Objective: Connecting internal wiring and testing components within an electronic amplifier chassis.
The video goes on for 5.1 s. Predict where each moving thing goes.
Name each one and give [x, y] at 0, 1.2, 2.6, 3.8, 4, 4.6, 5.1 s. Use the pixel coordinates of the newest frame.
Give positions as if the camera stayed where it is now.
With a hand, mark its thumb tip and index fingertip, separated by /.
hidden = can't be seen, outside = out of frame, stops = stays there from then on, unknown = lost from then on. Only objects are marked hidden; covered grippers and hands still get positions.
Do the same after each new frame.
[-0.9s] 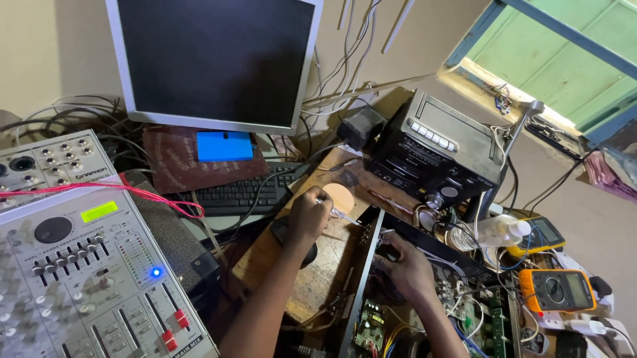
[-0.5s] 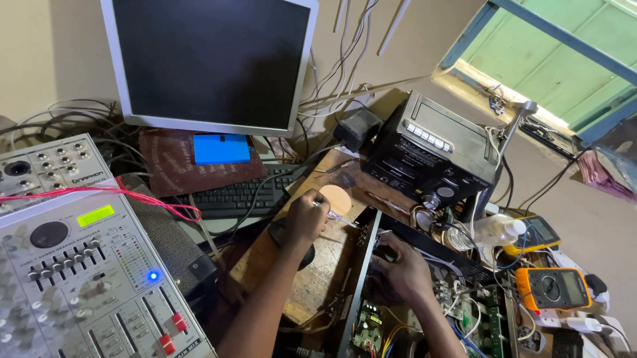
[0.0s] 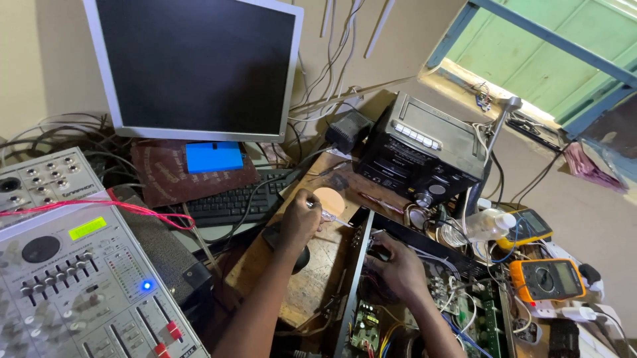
clear-handled screwdriver: [327, 216] [330, 215] [329, 217] [326, 213] [328, 212] [322, 237] hidden
black computer mouse: [299, 259] [299, 259] [299, 259] [299, 259] [299, 259] [299, 259] [285, 251]
left hand: [315, 205]/[320, 204] [314, 197]/[320, 211] [314, 208]/[318, 203] [318, 204]/[314, 203] [322, 207]/[322, 203] [310, 216]/[310, 215] [297, 247]/[298, 248]

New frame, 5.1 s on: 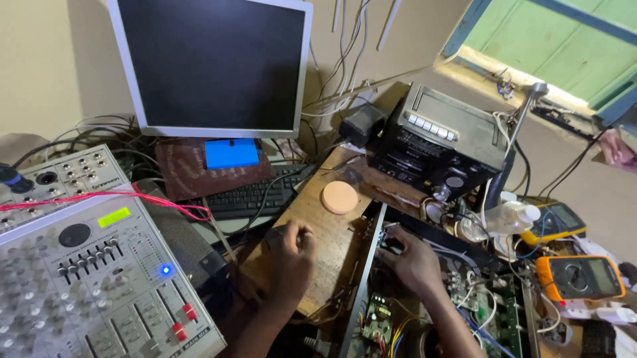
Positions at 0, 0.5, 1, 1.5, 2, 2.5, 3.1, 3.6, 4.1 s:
clear-handled screwdriver: hidden hidden hidden [301, 249] [356, 212] stops
black computer mouse: [298, 242] [303, 225] [337, 183] stops
round peach-colored lid: [339, 197] [339, 197] [362, 198] stops
left hand: [311, 239]/[311, 240] [322, 238]/[298, 217] [340, 194]/[340, 174] [345, 234]/[348, 227] [361, 216]/[365, 220] [368, 218]/[370, 218] [366, 221]/[374, 221] [366, 218]/[369, 220] [369, 224]/[369, 221]
right hand: [375, 248]/[385, 230] [377, 251]/[385, 231] [379, 252]/[388, 228] [375, 249]/[380, 227] [375, 248]/[378, 230] [380, 248]/[381, 228] [379, 246]/[381, 226] [378, 248]/[382, 225] [396, 268]/[399, 228]

